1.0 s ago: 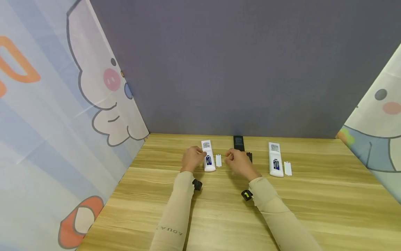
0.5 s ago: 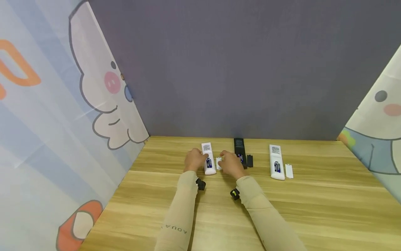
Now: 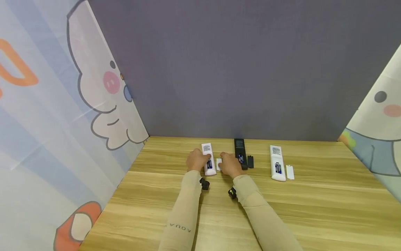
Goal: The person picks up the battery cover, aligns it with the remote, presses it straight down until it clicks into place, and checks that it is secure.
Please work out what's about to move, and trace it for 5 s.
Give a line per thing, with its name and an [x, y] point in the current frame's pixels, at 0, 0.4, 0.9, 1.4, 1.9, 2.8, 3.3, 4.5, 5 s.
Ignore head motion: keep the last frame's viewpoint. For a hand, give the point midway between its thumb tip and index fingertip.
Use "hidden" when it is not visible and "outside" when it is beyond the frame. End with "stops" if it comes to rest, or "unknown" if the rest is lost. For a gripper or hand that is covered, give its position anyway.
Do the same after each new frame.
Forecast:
white battery cover: [219, 164] [219, 164] [218, 164] [218, 164] [217, 163] [217, 163] [217, 160] [210, 159] [209, 161]
left hand: [206, 159] [207, 159] [206, 158] [206, 158] [208, 159] [205, 156] [204, 154] [204, 151] [204, 151]
right hand: [219, 162] [219, 163] [219, 164] [218, 164] [219, 162] [219, 159] [220, 156] [213, 156] [212, 156]

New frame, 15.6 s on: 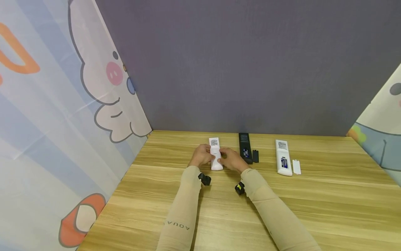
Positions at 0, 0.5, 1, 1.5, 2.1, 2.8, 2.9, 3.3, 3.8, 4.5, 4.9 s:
left hand: [212, 154] [213, 157] [213, 152] [220, 147] [231, 146] [243, 148] [244, 148] [245, 149] [248, 149] stops
right hand: [219, 156] [218, 157] [221, 158] [237, 148] [255, 145] [259, 152] [258, 152] [259, 156] stops

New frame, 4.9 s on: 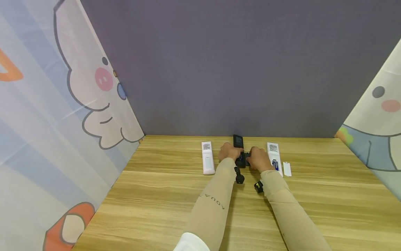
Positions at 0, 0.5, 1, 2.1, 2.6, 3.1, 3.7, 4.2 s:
black battery cover: [247, 159] [248, 159] [248, 159] [248, 156] [248, 154] [248, 152] [248, 149] [245, 150]
right hand: [250, 159] [251, 158] [252, 157] [252, 153] [253, 150] [253, 148] [252, 146] [250, 146]

